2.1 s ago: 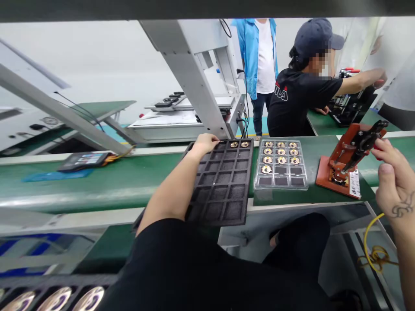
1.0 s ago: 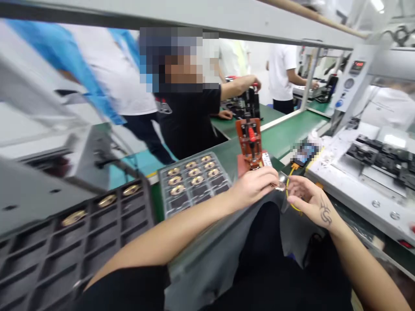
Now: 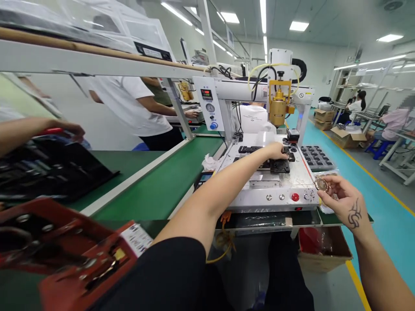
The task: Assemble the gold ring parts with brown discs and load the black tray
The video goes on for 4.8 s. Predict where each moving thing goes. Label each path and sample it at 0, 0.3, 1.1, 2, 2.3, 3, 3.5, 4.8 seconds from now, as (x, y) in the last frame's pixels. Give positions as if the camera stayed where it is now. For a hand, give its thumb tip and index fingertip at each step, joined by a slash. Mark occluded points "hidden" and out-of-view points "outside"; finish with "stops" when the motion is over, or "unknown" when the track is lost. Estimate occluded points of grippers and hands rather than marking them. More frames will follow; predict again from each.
gold ring part: (322, 184) (328, 175) (286, 155) (277, 151) stops
gold ring part: (283, 157) (286, 156) (238, 164) (261, 242) (259, 239) (268, 240) (269, 224) (243, 239)
clear plastic disc backing strip: (258, 220) (258, 220) (258, 220) (258, 220) (256, 219) (260, 222) (277, 222) (249, 225)
left hand: (290, 159)/(283, 156) (289, 161)/(284, 156) (244, 171)/(244, 164) (263, 251)/(265, 242) (262, 247)/(265, 238) (272, 248)/(276, 239) (272, 232)/(273, 225) (248, 239)/(254, 233)
right hand: (318, 191)/(322, 180) (322, 180)/(327, 173) (284, 157)/(284, 157) (306, 203)/(311, 202) (285, 225)/(279, 221) (284, 232)/(280, 228) (285, 240)/(282, 241) (271, 233)/(275, 235)

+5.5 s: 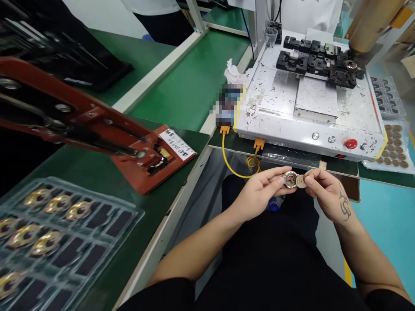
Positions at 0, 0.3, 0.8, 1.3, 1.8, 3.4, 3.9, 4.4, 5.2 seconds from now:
gold ring part: (290, 180) (290, 180) (290, 181) (290, 179) (286, 174) (192, 152) (167, 150) (159, 148) (154, 162)
gold ring part: (158, 164) (158, 164) (158, 164) (158, 164) (158, 164) (158, 164) (158, 164) (148, 161) hidden
brown disc: (301, 181) (292, 181) (291, 182) (290, 179) (286, 176) (176, 159) (159, 153) (152, 150) (142, 166)
left hand: (288, 179)/(294, 169) (289, 180)/(294, 169) (291, 182)/(294, 170) (291, 187)/(294, 173) (286, 181)/(281, 167) unknown
right hand: (305, 178)/(307, 186) (296, 179)/(299, 185) (296, 179)/(298, 185) (294, 181)/(300, 187) (289, 175)/(291, 177) (205, 159)/(193, 138) (178, 155)/(169, 146) (168, 151)/(166, 145) outside

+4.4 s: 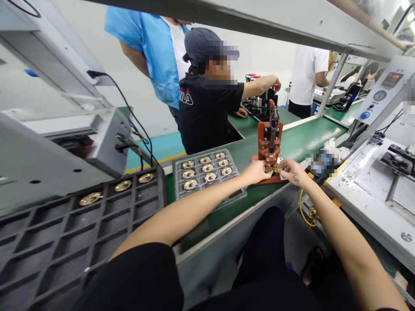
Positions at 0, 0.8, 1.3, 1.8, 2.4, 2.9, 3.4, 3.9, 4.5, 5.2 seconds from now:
gold ring part: (278, 168) (270, 173) stops
gold ring part: (268, 170) (157, 157) (14, 212) (28, 215) (45, 219) (45, 219) hidden hidden hidden hidden
gold ring part: (226, 171) (226, 171) (226, 171) (226, 171) (227, 171) (299, 188) (409, 231) outside outside outside
brown disc: (278, 168) (269, 172) hidden hidden hidden hidden hidden hidden hidden hidden
red-handled toggle press lever: (272, 105) (272, 105) (276, 141) stops
left hand: (270, 175)/(270, 172) (166, 158)/(156, 149) (46, 201)/(20, 209) (130, 185)/(127, 184) (231, 172)/(224, 174) (292, 184)/(293, 187) (382, 225)/(392, 227) outside outside outside
right hand: (278, 171)/(278, 167) (291, 100)/(284, 111) (274, 155)/(270, 143) (296, 193)/(294, 178) (315, 219)/(312, 206) (326, 212)/(322, 199) (375, 230)/(381, 217) outside outside outside

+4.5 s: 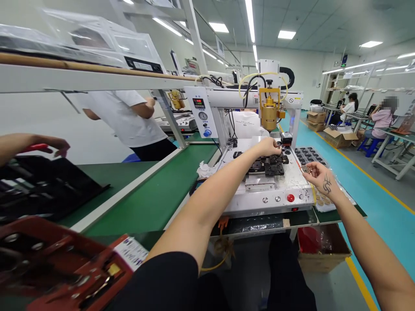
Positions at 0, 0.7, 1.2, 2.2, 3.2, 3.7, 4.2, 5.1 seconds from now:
gold ring part: (278, 144) (235, 173) (250, 213) (264, 242) (259, 231) (257, 236) (260, 228) (239, 244)
gold ring part: (307, 170) (278, 157) (271, 153) stops
brown disc: hidden hidden hidden (273, 229) hidden hidden (282, 228) (266, 242)
clear plastic disc backing strip: (258, 225) (258, 225) (258, 225) (255, 225) (267, 230) (264, 225) (239, 231) (239, 231)
left hand: (281, 154)/(277, 153) (240, 181)/(240, 173) (254, 222)/(257, 211) (268, 249)/(271, 238) (265, 239)/(265, 230) (262, 243)/(262, 234) (268, 237)/(265, 227) (244, 245)/(253, 235)
right hand: (301, 172)/(304, 167) (277, 159)/(278, 160) (295, 166)/(296, 164) (276, 226)/(271, 223) (282, 252)/(277, 252) (280, 230)/(277, 231) (282, 225)/(280, 220) (267, 237)/(272, 245)

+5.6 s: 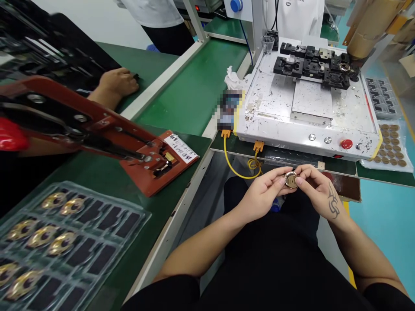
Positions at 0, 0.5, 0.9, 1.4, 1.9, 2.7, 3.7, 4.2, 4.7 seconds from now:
gold ring part: (290, 180) (292, 182) (292, 182) (288, 179) (287, 176) (258, 179) (176, 156) (158, 156) (149, 169)
gold ring part: (162, 168) (162, 168) (162, 168) (162, 168) (162, 168) (162, 168) (162, 168) (152, 164) outside
brown disc: hidden hidden hidden hidden hidden hidden (141, 171) (142, 168) outside
brown disc: (292, 181) (293, 182) (292, 183) (288, 179) (286, 177) (253, 184) (141, 170) (134, 164) (123, 179)
left hand: (289, 179)/(295, 170) (291, 182)/(297, 171) (291, 185)/(296, 172) (289, 184)/(289, 165) (287, 183)/(286, 178) (228, 168)/(225, 157) (76, 164)/(81, 168) (160, 171)/(156, 166) outside
right hand: (296, 178)/(299, 185) (297, 179)/(301, 186) (296, 179)/(300, 186) (292, 181)/(292, 179) (288, 178)/(288, 176) (266, 179)/(257, 166) (193, 160)/(186, 148) (174, 156)/(173, 151) (165, 166)/(151, 159)

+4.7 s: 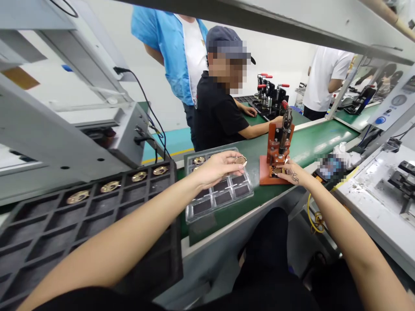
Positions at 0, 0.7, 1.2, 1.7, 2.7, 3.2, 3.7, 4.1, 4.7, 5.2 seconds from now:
gold ring part: (241, 161) (246, 163) (272, 181) (324, 203) (200, 170) (9, 217) (23, 217) (34, 217) (34, 217) hidden
gold ring part: (220, 175) (220, 175) (220, 175) (220, 175) (220, 175) (220, 175) (220, 175) (220, 173) (258, 169) (384, 222)
brown disc: (241, 161) (246, 163) (272, 181) (323, 203) hidden hidden hidden hidden hidden hidden
red-handled toggle press lever: (285, 105) (287, 124) (290, 142) stops
left hand: (248, 166)/(244, 158) (251, 166)/(247, 155) (276, 178)/(268, 176) (332, 206)/(316, 199) (203, 169)/(202, 170) (59, 199)/(41, 199) unknown

